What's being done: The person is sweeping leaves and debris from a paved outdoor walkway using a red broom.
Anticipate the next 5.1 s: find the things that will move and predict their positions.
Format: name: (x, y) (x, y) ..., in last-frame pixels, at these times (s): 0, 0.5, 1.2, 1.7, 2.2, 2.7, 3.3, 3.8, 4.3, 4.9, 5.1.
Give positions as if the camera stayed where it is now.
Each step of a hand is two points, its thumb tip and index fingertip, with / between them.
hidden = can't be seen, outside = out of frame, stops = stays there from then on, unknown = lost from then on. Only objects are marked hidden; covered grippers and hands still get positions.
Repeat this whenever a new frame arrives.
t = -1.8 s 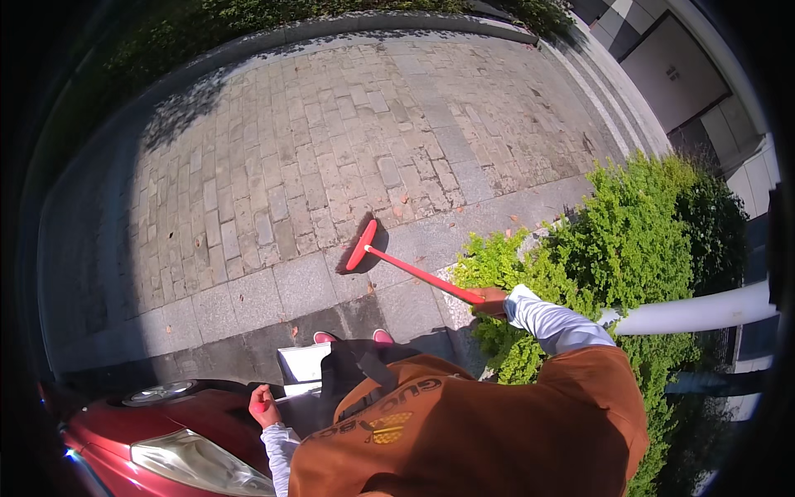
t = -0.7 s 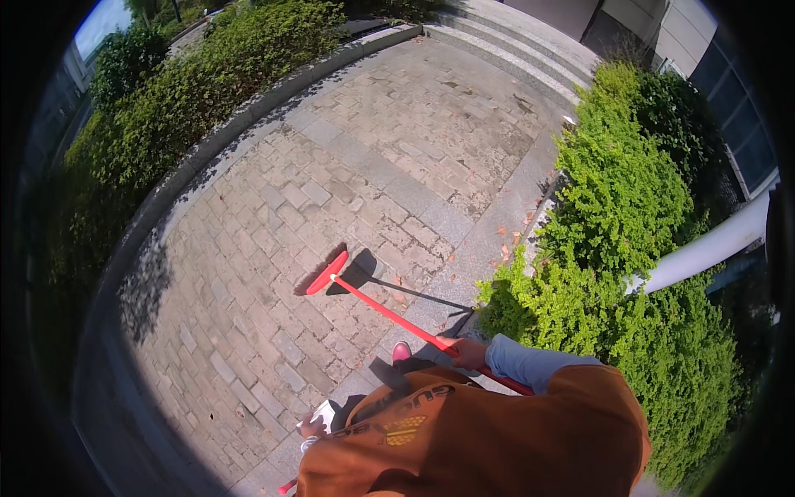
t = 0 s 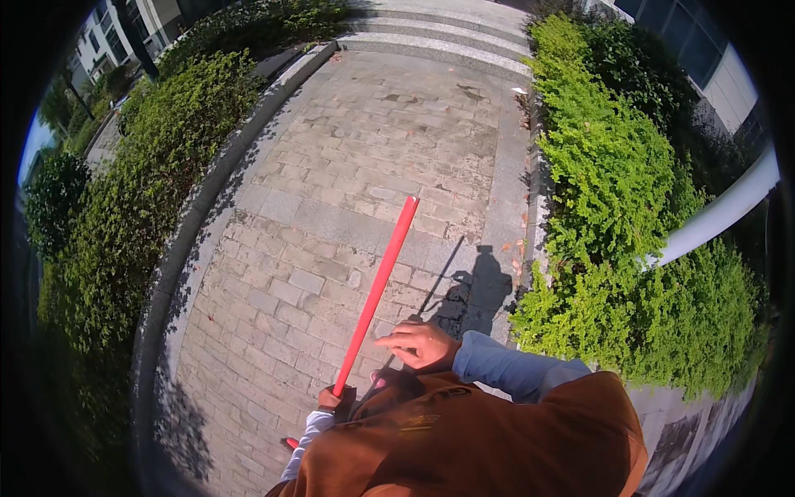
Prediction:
red broom: (364, 323) (282, 252) (286, 157) (332, 101) (332, 36) (336, 17) outside (339, 5) outside outside (335, 2)
left hand: (350, 389)/(346, 389) (312, 292)/(310, 295) (291, 181)/(289, 187) (314, 113)/(313, 117) (323, 76)/(324, 79) (339, 46)/(340, 46) (361, 12)/(362, 11) (347, 18)/(347, 17) (349, 5)/(351, 5) (346, 10)/(347, 9) (344, 15)/(344, 14)
right hand: (398, 352)/(377, 341) (447, 276)/(442, 270) (393, 162)/(390, 163) (391, 75)/(391, 74) outside outside outside outside outside outside outside

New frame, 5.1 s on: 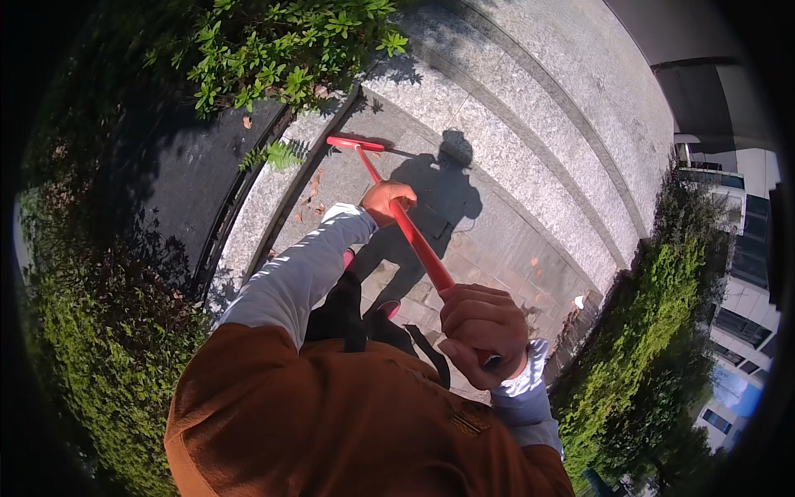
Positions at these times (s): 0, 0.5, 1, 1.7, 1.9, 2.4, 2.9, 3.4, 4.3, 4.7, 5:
red broom: (397, 211) (428, 273) (440, 346) (575, 382) (551, 315) (610, 355) (604, 348) (616, 376) (642, 358) (641, 361) (628, 375)
crumpled white paper: (580, 302) (580, 302) (580, 302) (580, 302) (580, 302) (580, 302) (580, 302) (580, 302) (580, 302) (645, 349) (636, 355)
left hand: (406, 209)/(411, 203) (435, 271)/(441, 264) (411, 324)/(416, 322) (548, 365)/(550, 364) (514, 285)/(517, 286) (577, 359)/(580, 360) (578, 338)/(578, 340) (591, 367)/(592, 368) (625, 350)/(626, 350) (621, 356)/(621, 358) (605, 376)/(605, 376)
right hand: (444, 339)/(459, 341) (568, 434)/(576, 420) (574, 391)/(571, 391) (610, 461)/(607, 459) (591, 379)/(587, 385) (650, 409)/(646, 410) (624, 396)/(621, 403) (631, 422)/(626, 427) (659, 386)/(655, 391) (657, 394)/(653, 398) (649, 402)/(645, 406)

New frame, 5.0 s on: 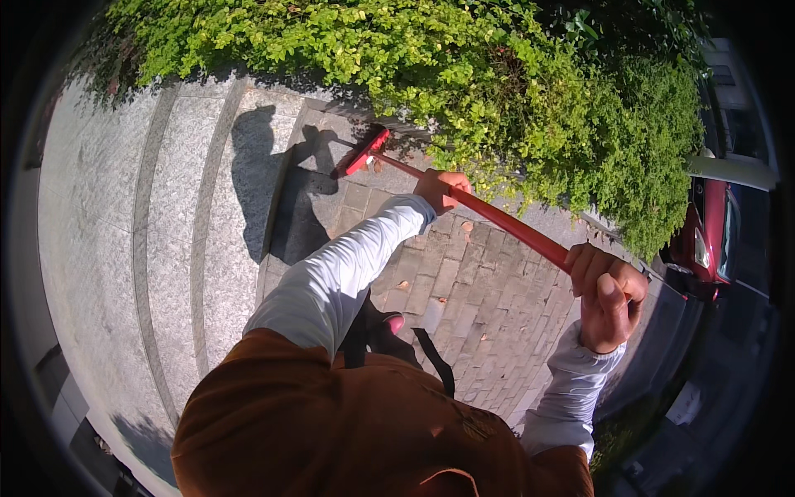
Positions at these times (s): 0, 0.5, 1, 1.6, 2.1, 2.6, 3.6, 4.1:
red broom: (457, 195) (480, 235) (586, 298) (557, 341) (542, 348) (557, 397) (523, 415) (568, 405)
crumpled white paper: (378, 164) (535, 217) stops
left hand: (462, 196)/(465, 194) (455, 217)/(460, 211) (564, 286)/(568, 283) (527, 321)/(536, 319) (508, 327)/(516, 321) (540, 381)/(547, 378) (494, 388)/(499, 387) (544, 382)/(548, 380)
right hand: (605, 279)/(603, 305) (592, 337)/(594, 349) (623, 375)/(623, 382) (617, 398)/(613, 405) (604, 409)/(597, 415) (594, 492)/(591, 489) (565, 459)/(564, 461) (590, 463)/(585, 466)

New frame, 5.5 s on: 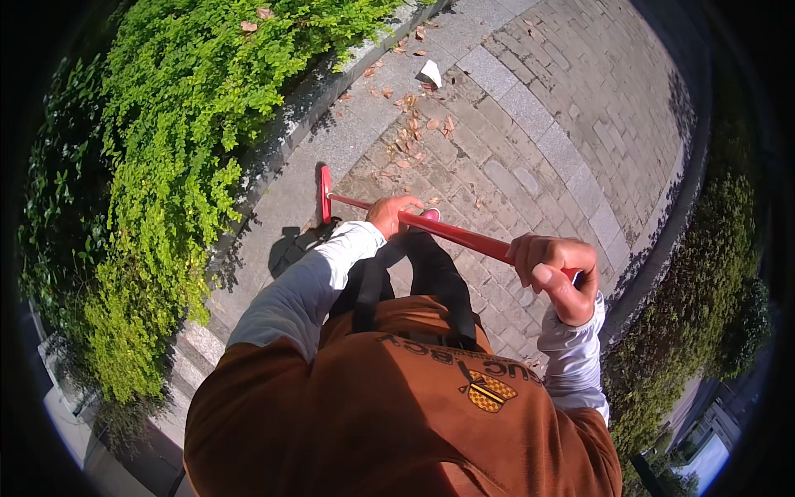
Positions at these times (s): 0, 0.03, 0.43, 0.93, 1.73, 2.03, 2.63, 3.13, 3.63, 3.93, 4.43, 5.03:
red broom: (410, 219) (438, 201) (483, 114) (530, 43) (533, 8) (509, 7) (521, 16) (514, 19) (534, 13) (568, 19) (518, 23) (538, 25)
crumpled white paper: (430, 73) (430, 73) (430, 73) (430, 73) outside (546, 59) stops
left hand: (424, 208)/(431, 199) (436, 204)/(442, 195) (474, 129)/(478, 119) (522, 90)/(534, 84) (537, 49)/(536, 46) (504, 46)/(507, 46) (519, 66)/(526, 61) (507, 65)/(514, 64) (525, 53)/(532, 54) (567, 62)/(574, 64) (505, 63)/(511, 64) (529, 50)/(537, 48)
right hand: (550, 268)/(570, 284) (567, 257)/(586, 274) (691, 151)/(689, 174) (706, 64)/(703, 89) (673, 21)/(673, 40) (616, 1)/(625, 24) (659, 9)/(668, 32) (632, 3)/(649, 28) (651, 19)/(662, 40) outside/(630, 15) (612, 26)/(625, 46) (585, 32)/(579, 41)

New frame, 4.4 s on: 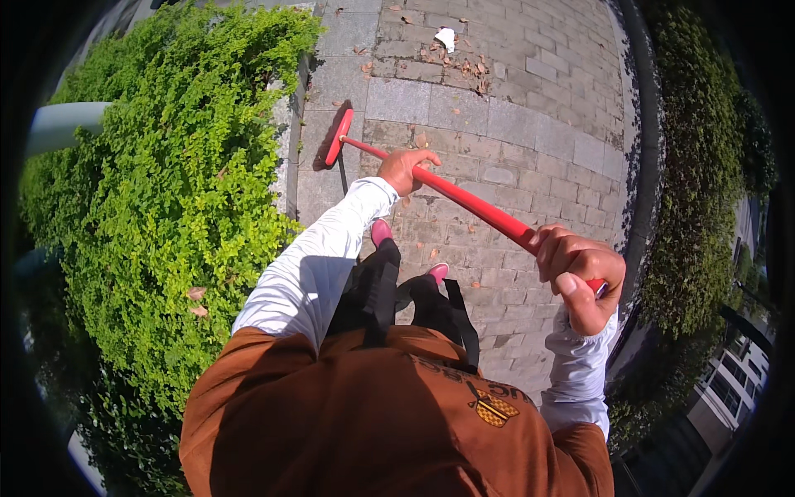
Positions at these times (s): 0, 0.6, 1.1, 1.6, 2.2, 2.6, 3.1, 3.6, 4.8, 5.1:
red broom: (421, 174) (436, 108) (436, 135) (520, 180) (538, 223) (479, 281) (501, 354) (558, 350) (481, 364) (456, 445)
left hand: (426, 168)/(433, 164) (438, 111)/(445, 104) (446, 139)/(451, 129) (528, 195)/(545, 177) (544, 213)/(551, 209) (473, 256)/(479, 252) (482, 314)/(489, 309) (545, 309)/(554, 305) (465, 335)/(468, 333) (440, 422)/(445, 422)
right hand: (558, 280)/(576, 289) (512, 156)/(509, 178) (535, 209)/(531, 229) (671, 351)/(656, 363) (618, 459)/(632, 446) (589, 398)/(595, 399) (584, 449)/(585, 444) (571, 482)/(579, 475) (466, 476)/(457, 477) outside

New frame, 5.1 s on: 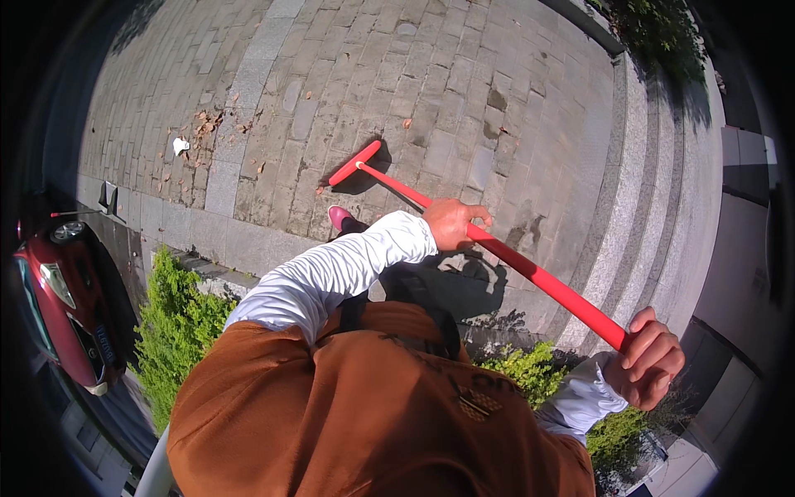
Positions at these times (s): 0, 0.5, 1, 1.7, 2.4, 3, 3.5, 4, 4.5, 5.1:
red broom: (472, 231) (448, 209) (450, 116) (470, 93) (641, 118) (579, 29) (622, 15) (637, 13) outside outside
left hand: (475, 230)/(482, 222) (440, 200)/(439, 195) (444, 136)/(447, 133) (443, 119)/(447, 115) (615, 142)/(619, 139) (553, 52)/(555, 53) (606, 46)/(611, 47) (622, 36)/(624, 35) (591, 0)/(594, 1) outside
right hand: (663, 379)/(646, 376) (591, 310)/(579, 319) (603, 177)/(596, 195) (614, 131)/(611, 149) (739, 173)/(735, 186) (667, 60)/(666, 68) unknown

